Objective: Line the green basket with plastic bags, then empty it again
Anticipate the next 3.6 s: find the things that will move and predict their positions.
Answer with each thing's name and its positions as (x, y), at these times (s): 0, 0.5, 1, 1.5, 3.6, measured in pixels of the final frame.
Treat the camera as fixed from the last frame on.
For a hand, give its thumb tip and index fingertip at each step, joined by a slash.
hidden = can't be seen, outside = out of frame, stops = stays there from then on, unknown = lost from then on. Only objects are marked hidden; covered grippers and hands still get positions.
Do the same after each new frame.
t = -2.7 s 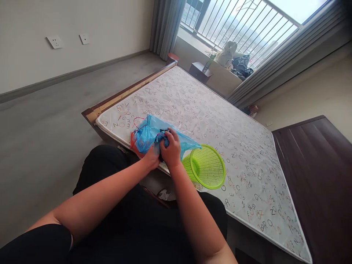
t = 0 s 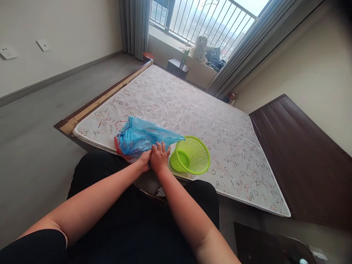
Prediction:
crumpled black and blue bag bundle: hidden (143, 139) (148, 144) (150, 143) (156, 145)
left hand: (156, 148)/(158, 150) (146, 131)/(144, 137) (152, 149)/(152, 142) (144, 134)/(140, 140) (158, 145)/(160, 146)
right hand: (153, 151)/(151, 147) (165, 175)/(165, 166) (161, 185)/(158, 180) (165, 182)/(163, 184) (155, 153)/(153, 143)

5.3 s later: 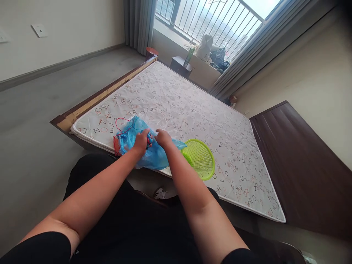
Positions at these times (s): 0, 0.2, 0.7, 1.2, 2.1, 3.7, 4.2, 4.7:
blue drawstring plastic bag: (147, 147) (146, 140) (195, 136) (202, 158) (196, 162) (210, 156) (202, 163) (193, 163)
crumpled black and blue bag bundle: hidden (155, 166) (163, 158) (183, 170) (178, 176) (191, 141) (181, 157) (170, 167)
right hand: (155, 135)/(155, 131) (164, 127)/(162, 127) (241, 147)/(237, 147) (227, 176)/(222, 173) (216, 158)/(210, 157) (235, 171)/(237, 163) (225, 171)/(226, 171) (215, 174)/(215, 175)

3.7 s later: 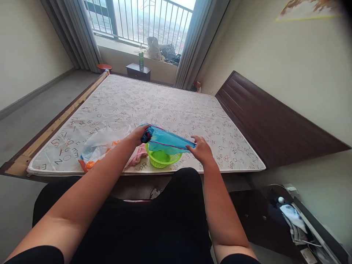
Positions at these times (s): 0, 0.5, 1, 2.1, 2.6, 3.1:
green plastic basket: (164, 154) (164, 154) (164, 154) (161, 163) (161, 171) (160, 170)
blue drawstring plastic bag: (168, 142) (166, 150) (161, 154) (161, 163) (160, 169) (160, 169)
crumpled black and blue bag bundle: (146, 136) (142, 153) (137, 166) (136, 165) (135, 170) (135, 168)
left hand: (152, 127)/(151, 129) (149, 142)/(147, 146) (144, 155)/(142, 154) (141, 163)/(143, 155) (139, 169)/(147, 159) (139, 168)/(146, 159)
right hand: (190, 145)/(191, 137) (189, 149)/(191, 148) (185, 155)/(187, 156) (178, 147)/(179, 150) (176, 149)/(177, 152) (172, 148)/(173, 148)

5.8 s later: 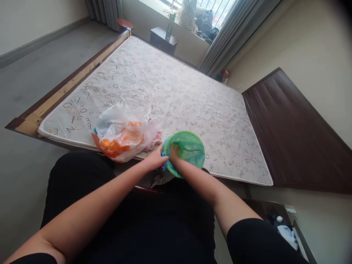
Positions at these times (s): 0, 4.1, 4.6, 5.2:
green plastic basket: (184, 154) (181, 143) (182, 140) (182, 140)
blue drawstring plastic bag: (185, 153) (181, 142) stops
crumpled black and blue bag bundle: (164, 161) (161, 155) (153, 150) (152, 143)
left hand: (167, 159)/(166, 145) (159, 158)/(163, 151) (157, 148)/(159, 148) (166, 134)/(165, 135)

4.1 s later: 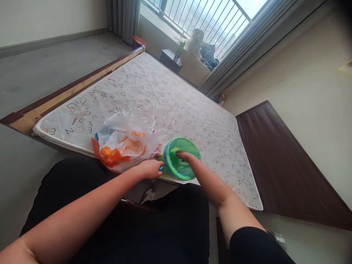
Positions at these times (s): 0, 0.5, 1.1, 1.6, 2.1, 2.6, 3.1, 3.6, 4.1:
crumpled black and blue bag bundle: (161, 169) (155, 163) (162, 159) (185, 150) (186, 154) (178, 161) stops
left hand: (160, 172)/(165, 165) (160, 162)/(162, 161) (173, 151)/(171, 151) (192, 152)/(188, 145) (192, 160)/(189, 151) (165, 177)/(156, 180) (155, 185)/(150, 189) (149, 186)/(147, 184) (150, 187)/(148, 184)

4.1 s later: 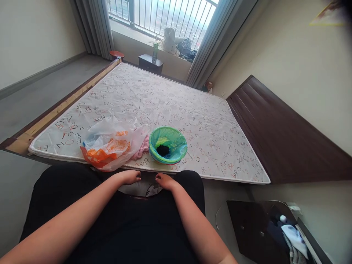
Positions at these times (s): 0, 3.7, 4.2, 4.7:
left hand: (140, 180)/(140, 178) (157, 162)/(158, 165) (164, 166)/(162, 168) (163, 166)/(167, 168)
right hand: (156, 180)/(155, 180) (171, 174)/(173, 172) (169, 173)/(171, 171) unknown

